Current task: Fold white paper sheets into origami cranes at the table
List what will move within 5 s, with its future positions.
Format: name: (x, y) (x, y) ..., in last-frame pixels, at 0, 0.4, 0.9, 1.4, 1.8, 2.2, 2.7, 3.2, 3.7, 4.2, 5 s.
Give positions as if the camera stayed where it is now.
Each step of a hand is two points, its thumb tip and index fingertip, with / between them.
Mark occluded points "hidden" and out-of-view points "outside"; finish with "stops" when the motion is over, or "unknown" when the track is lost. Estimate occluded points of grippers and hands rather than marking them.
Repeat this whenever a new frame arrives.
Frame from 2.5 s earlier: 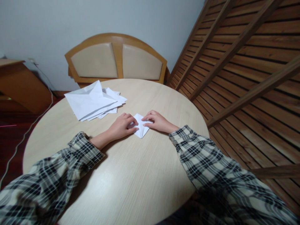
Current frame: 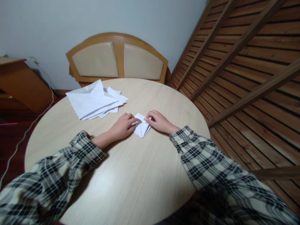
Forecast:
left hand: (136, 125)/(140, 123) (137, 125)/(140, 124) (137, 121)/(138, 116) (136, 121)/(135, 122) (132, 125)/(138, 123) (138, 126)/(141, 124) (139, 135)/(142, 125) (138, 134)/(142, 124) (133, 129)/(142, 125) (133, 129)/(140, 121) (133, 123)/(140, 118)

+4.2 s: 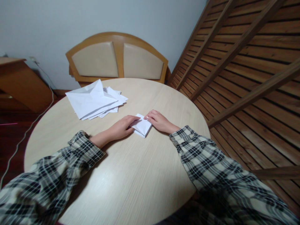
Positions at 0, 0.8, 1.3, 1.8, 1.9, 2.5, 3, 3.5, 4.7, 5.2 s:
left hand: (133, 128)/(140, 121) (133, 123)/(139, 118) (133, 120)/(137, 115) (132, 116)/(134, 115) (131, 115)/(134, 116) (129, 112)/(136, 113) (131, 116)/(136, 113) (134, 117)/(138, 116) (137, 121)/(132, 125) (136, 120)/(130, 125)
right hand: (146, 118)/(144, 120) (145, 116)/(143, 121) (144, 121)/(143, 120) (146, 117)/(147, 122) (147, 116)/(148, 122) (148, 115)/(152, 121) (148, 115)/(152, 121) (147, 115)/(152, 121) (145, 116)/(150, 123) (144, 118)/(148, 124)

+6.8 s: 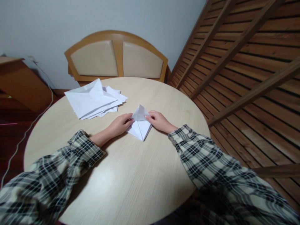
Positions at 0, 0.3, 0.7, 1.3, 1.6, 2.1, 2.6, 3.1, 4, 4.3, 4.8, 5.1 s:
left hand: (133, 121)/(134, 123) (132, 120)/(134, 120) (131, 119)/(134, 115) (131, 119)/(134, 115) (132, 119)/(134, 116) (135, 121)/(135, 122) (135, 122)/(138, 120) (135, 123)/(140, 119) (135, 122)/(137, 119) (135, 122)/(138, 118) (135, 118)/(138, 114) (136, 116)/(139, 112)
right hand: (144, 115)/(148, 122) (147, 111)/(146, 117) (146, 116)/(141, 116) (144, 117)/(141, 118) (143, 117)/(141, 118) (143, 115)/(141, 116) (145, 112)/(142, 112) (146, 112)/(142, 111) (146, 112)/(144, 112) (145, 111)/(145, 113) (147, 111)/(145, 110) (149, 112)/(146, 109)

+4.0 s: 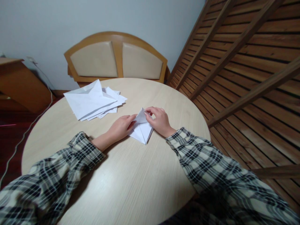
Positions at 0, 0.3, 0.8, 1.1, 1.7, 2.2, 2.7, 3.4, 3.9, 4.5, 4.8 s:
white folded origami paper: (142, 127) (142, 126) (141, 123) (142, 121) (141, 120) stops
left hand: (134, 123)/(137, 121) (135, 123)/(138, 120) (134, 120)/(138, 116) (136, 117)/(138, 113) (136, 115)/(135, 116) stops
right hand: (145, 114)/(144, 113) (145, 113)/(145, 114) (147, 113)/(145, 112) (148, 113)/(146, 110) (152, 110)/(149, 109) (149, 114)/(145, 114) (148, 114)/(144, 114) (144, 117)/(143, 112) (143, 119)/(141, 117) (142, 122)/(140, 120) (145, 122)/(142, 125)

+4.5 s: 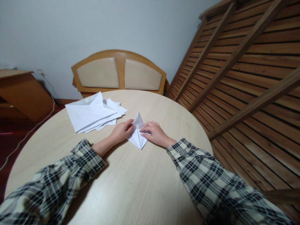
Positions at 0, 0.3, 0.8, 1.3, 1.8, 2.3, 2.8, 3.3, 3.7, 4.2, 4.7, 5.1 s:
left hand: (134, 127)/(134, 128) (133, 127)/(133, 128) (134, 127)/(132, 129) (135, 128)/(134, 131) (135, 128)/(134, 131) (135, 129)/(135, 130) (135, 129)/(135, 130) (135, 128)/(133, 131) (135, 127)/(136, 126) (133, 128)/(135, 115) (133, 128)/(137, 125) (135, 129)/(138, 127)
right hand: (141, 134)/(139, 133) (144, 135)/(140, 138) (145, 130)/(140, 128) (144, 130)/(138, 128) (144, 129)/(137, 126) (144, 130)/(136, 123) (145, 130)/(136, 121) (147, 127)/(143, 115) (146, 127)/(142, 125) (145, 130)/(145, 128) stops

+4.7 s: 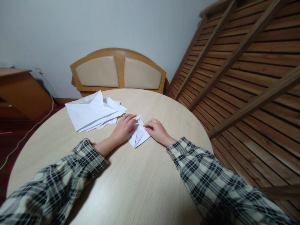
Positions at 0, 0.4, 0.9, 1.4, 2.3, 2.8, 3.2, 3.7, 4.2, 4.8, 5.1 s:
white folded origami paper: (139, 132) (139, 132) (140, 132) (140, 132) (140, 130) (136, 133) (137, 131) (137, 127) (140, 128) stops
left hand: (134, 127)/(137, 124) (136, 128)/(139, 126) (136, 135)/(140, 126) (136, 140)/(139, 125) (137, 137)/(139, 129) (139, 127)/(135, 131) (133, 126)/(131, 129) (136, 124)/(139, 121) (131, 117)/(140, 126) (137, 124)/(137, 126) (137, 124)/(134, 131)
right hand: (146, 128)/(143, 127) (146, 128)/(143, 127) (141, 133)/(142, 126) (140, 135)/(142, 126) (147, 127)/(145, 127) (141, 133)/(135, 129) (145, 124)/(142, 119) (145, 122)/(143, 123) (145, 124)/(146, 126) stops

